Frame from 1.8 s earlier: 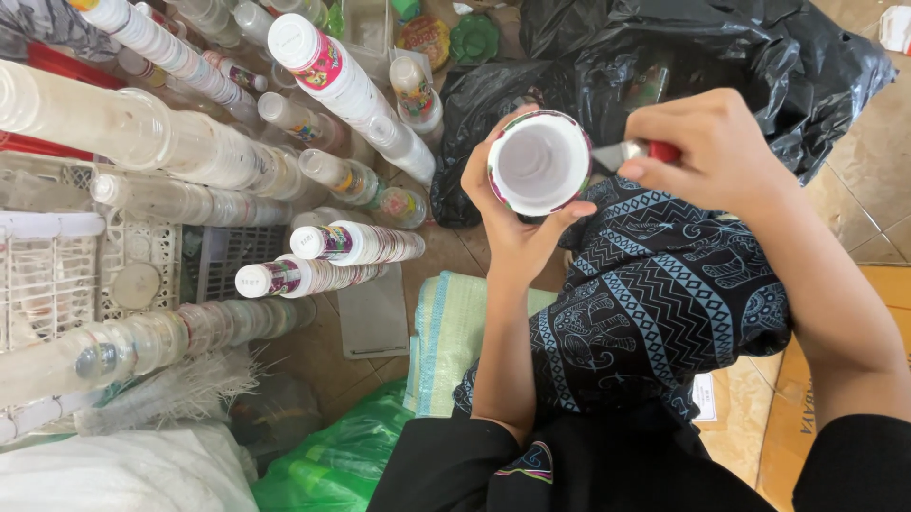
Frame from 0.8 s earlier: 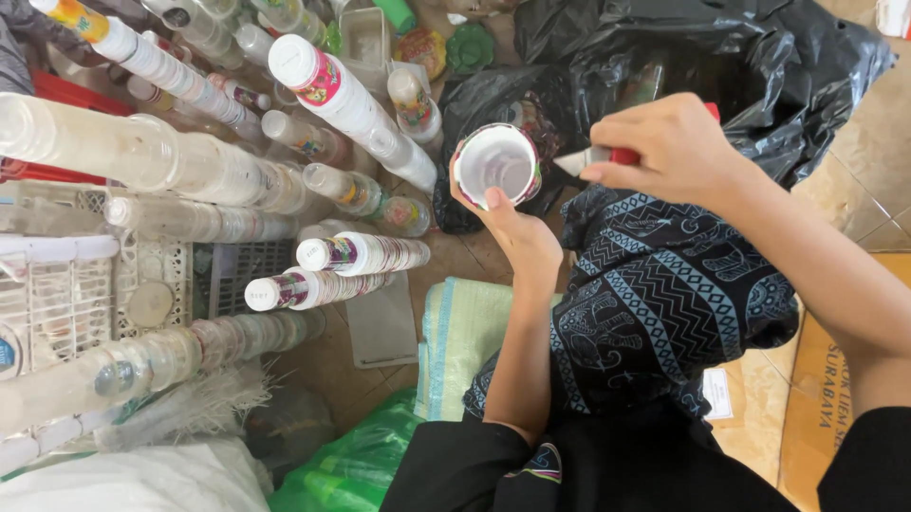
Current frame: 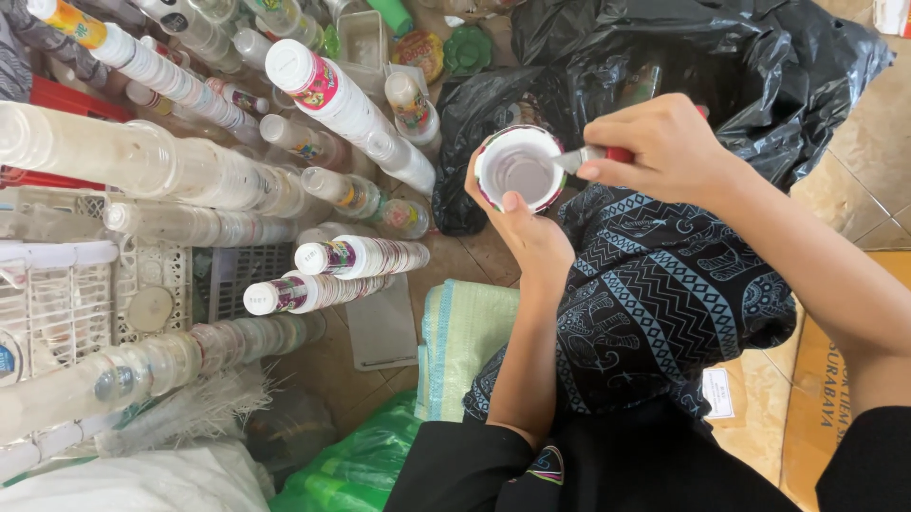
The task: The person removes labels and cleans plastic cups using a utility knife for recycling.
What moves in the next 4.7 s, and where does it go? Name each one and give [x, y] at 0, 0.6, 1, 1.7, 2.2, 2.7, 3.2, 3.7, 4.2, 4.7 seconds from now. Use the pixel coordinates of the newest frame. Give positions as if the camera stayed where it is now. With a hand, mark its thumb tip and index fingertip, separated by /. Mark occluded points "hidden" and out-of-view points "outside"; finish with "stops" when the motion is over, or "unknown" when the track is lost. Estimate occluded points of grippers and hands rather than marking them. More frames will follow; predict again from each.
white plastic cup with purple label: [520, 168] [527, 162] [517, 154] [514, 163] [517, 165] [504, 161] [569, 172] [554, 173] [549, 173] [546, 170]
red utility knife: [623, 152] [616, 151] [610, 141] [603, 147] [615, 119] [603, 143] [639, 98] [650, 161] [659, 144] [658, 115]
left hand: [503, 194]/[489, 146] [515, 183]/[492, 141] [514, 177]/[483, 132] [523, 188]/[482, 128] [516, 184]/[483, 124] [515, 186]/[470, 130] [558, 195]/[519, 133] [555, 197]/[515, 143] [549, 194]/[509, 146] [540, 194]/[494, 154]
right hand: [583, 167]/[599, 144] [578, 160]/[597, 155] [564, 155]/[590, 141] [553, 175]/[589, 149] [582, 115]/[607, 122] [557, 169]/[589, 142] [595, 101]/[625, 97] [601, 192]/[630, 160] [614, 153]/[643, 135] [608, 124]/[647, 115]

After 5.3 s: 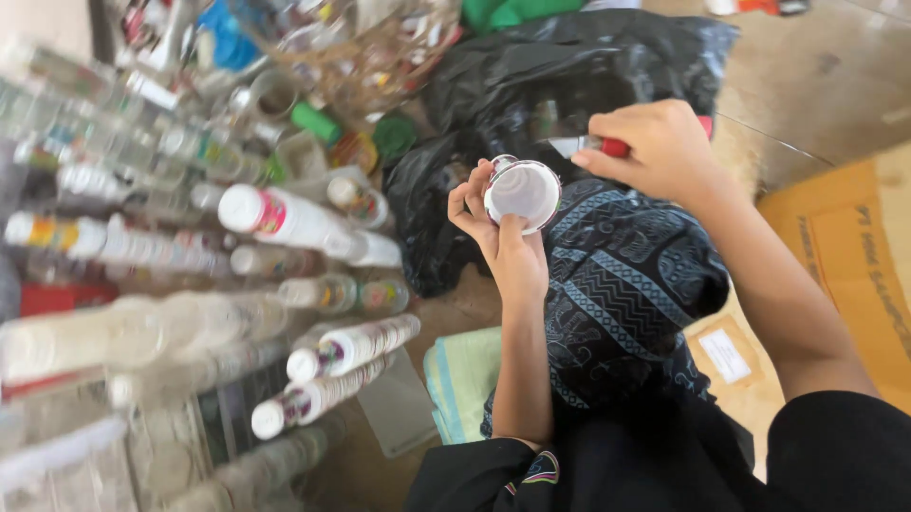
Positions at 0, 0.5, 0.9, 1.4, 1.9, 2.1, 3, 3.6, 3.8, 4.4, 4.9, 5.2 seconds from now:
white plastic cup with purple label: [521, 193] [521, 193] [474, 190] [377, 251] [409, 230] [414, 228] [434, 228] [466, 210] [475, 210] [483, 204] [474, 200] [477, 199]
red utility knife: [621, 146] [660, 171] [598, 180] [538, 203] [508, 187] [515, 217] [532, 165] [561, 146] [553, 187] [554, 168] [554, 157] [547, 165]
left hand: [523, 219]/[469, 184] [520, 217]/[468, 178] [485, 214]/[426, 183] [396, 268]/[318, 245] [422, 250]/[346, 223] [429, 250]/[355, 223] [453, 248]/[389, 245] [480, 232]/[425, 215] [481, 233]/[433, 194] [489, 226]/[449, 188] [480, 225]/[445, 186] [482, 222]/[447, 183]
right hand: [577, 162]/[603, 147] [618, 184]/[640, 169] [566, 195]/[577, 178] [509, 222]/[520, 203] [463, 221]/[492, 186] [480, 242]/[500, 210] [500, 170]/[530, 161] [527, 150]/[557, 149] [522, 211]/[536, 183] [522, 181]/[524, 179] [520, 171]/[527, 170] [516, 181]/[514, 175]

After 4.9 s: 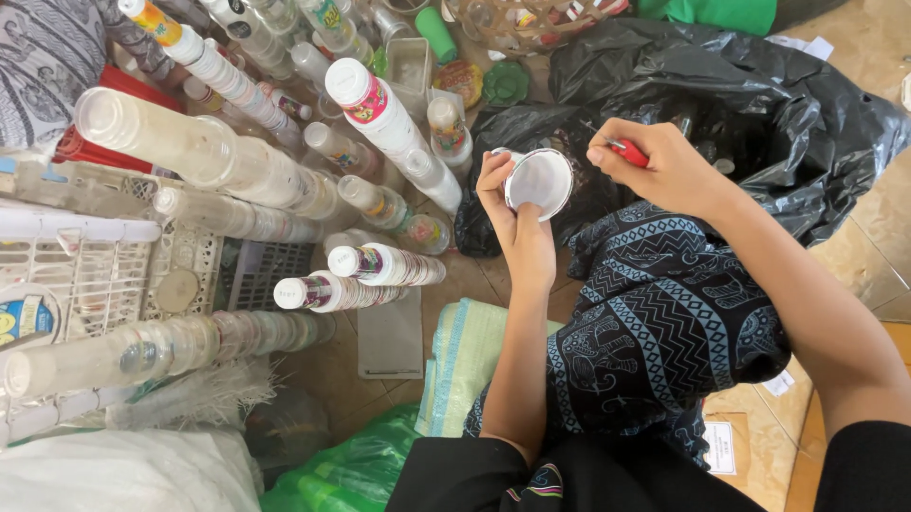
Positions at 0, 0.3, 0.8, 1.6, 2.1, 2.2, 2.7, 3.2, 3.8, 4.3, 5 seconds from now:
white plastic cup with purple label: [537, 182] [540, 182] [542, 180] [546, 182] [545, 182] [546, 182] [547, 183] [548, 185] [556, 187] [564, 205] [524, 179]
red utility knife: [629, 151] [619, 158] [618, 158] [628, 153] [629, 156] [628, 156] [638, 146] [627, 162] [631, 141] [667, 113] [614, 179]
left hand: [536, 209]/[511, 163] [539, 207]/[513, 161] [539, 206]/[522, 162] [543, 210]/[522, 160] [541, 207]/[521, 160] [543, 207]/[522, 160] [542, 209]/[526, 163] [544, 210]/[525, 163] [544, 211]/[535, 162] [543, 220]/[553, 174] [532, 195]/[492, 152]
right hand: [591, 159]/[596, 161] [585, 169]/[581, 164] [584, 173]/[584, 169] [593, 163]/[593, 158] [591, 171]/[587, 163] [590, 170]/[588, 163] [600, 153]/[602, 149] [590, 175]/[591, 173] [604, 150]/[609, 143] [637, 114]/[641, 111] [581, 185]/[597, 183]

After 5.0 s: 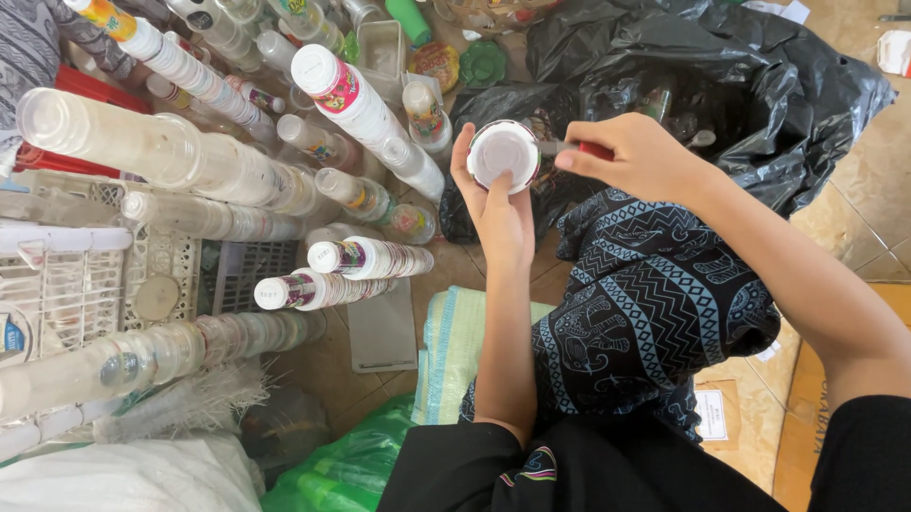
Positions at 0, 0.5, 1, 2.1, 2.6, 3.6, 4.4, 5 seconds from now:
white plastic cup with purple label: [504, 156] [498, 151] [503, 152] [549, 162] [543, 165] [552, 169] [548, 165] [571, 117]
red utility knife: [595, 151] [595, 161] [591, 159] [648, 86] [658, 85] [644, 103] [623, 153] [653, 130]
left hand: [513, 172]/[469, 130] [508, 175]/[434, 146] [517, 173]/[452, 146] [541, 190]/[503, 138] [536, 184]/[498, 126] [544, 190]/[528, 123] [502, 146]/[560, 134] [559, 160]/[568, 167]
right hand: [562, 159]/[578, 156] [559, 186]/[574, 159] [556, 180]/[584, 157] [607, 90]/[640, 105] [617, 81]/[650, 98] [623, 87]/[648, 105] [581, 165]/[591, 159] [613, 121]/[623, 124]

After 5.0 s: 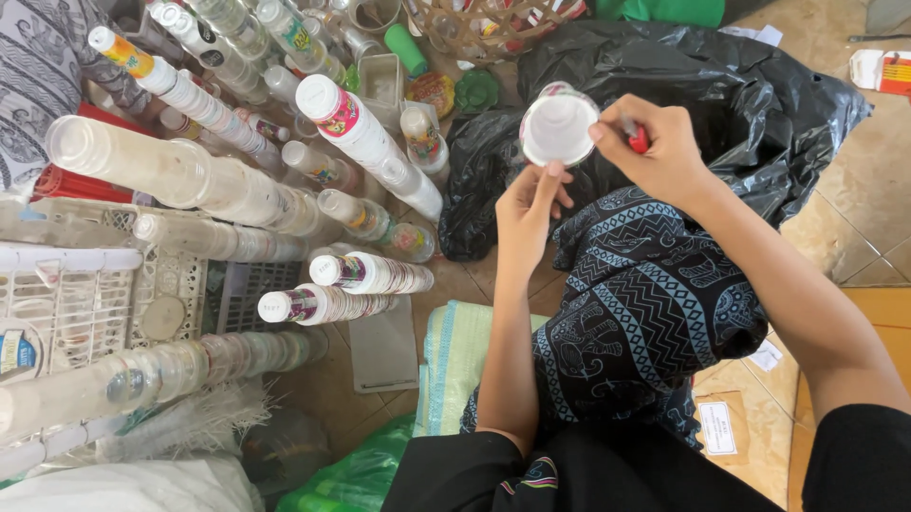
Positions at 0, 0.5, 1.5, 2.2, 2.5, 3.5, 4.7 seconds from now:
white plastic cup with purple label: [558, 127] [554, 159] [526, 158] [533, 159] [549, 162] [541, 162] [531, 155]
red utility knife: [636, 137] [630, 155] [636, 159] [632, 165] [644, 125] [662, 111] [632, 166]
left hand: [548, 167]/[558, 175] [566, 175]/[582, 213] [546, 176]/[541, 210] [551, 174]/[547, 210] [573, 181]/[568, 215] [557, 176]/[556, 212] [540, 164]/[555, 205]
right hand: [598, 129]/[608, 132] [591, 158]/[600, 151] [600, 162]/[629, 152] [591, 179]/[619, 164] [613, 127]/[645, 136] [615, 119]/[645, 124] [584, 186]/[609, 164]

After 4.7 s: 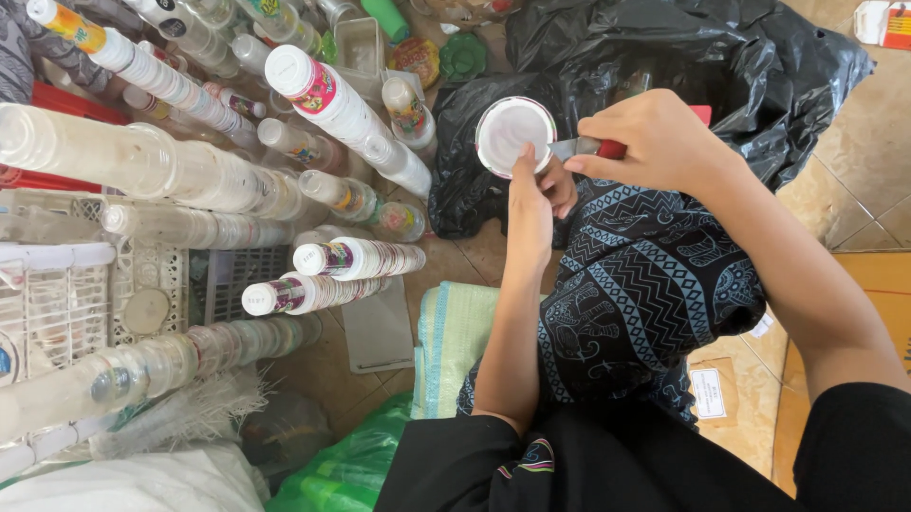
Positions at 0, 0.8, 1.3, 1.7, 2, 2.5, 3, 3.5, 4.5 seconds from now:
white plastic cup with purple label: [515, 137] [511, 139] [525, 144] [518, 143] [516, 144] [516, 148] [531, 150] [556, 148] [539, 143]
red utility knife: [621, 145] [613, 148] [632, 105] [612, 150] [609, 151] [617, 131] [624, 108] [636, 93] [620, 129]
left hand: [525, 146]/[542, 188] [527, 153]/[548, 186] [539, 159]/[554, 189] [534, 159]/[548, 194] [536, 160]/[547, 183] [538, 168]/[545, 199] [551, 172]/[560, 196] [560, 173]/[568, 206] [545, 166]/[556, 193]
right hand: [571, 169]/[597, 144] [565, 172]/[595, 149] [585, 115]/[622, 108] [570, 180]/[591, 150] [566, 177]/[586, 151] [579, 132]/[604, 128] [584, 111]/[619, 113] [597, 90]/[634, 107] [579, 153]/[604, 132]

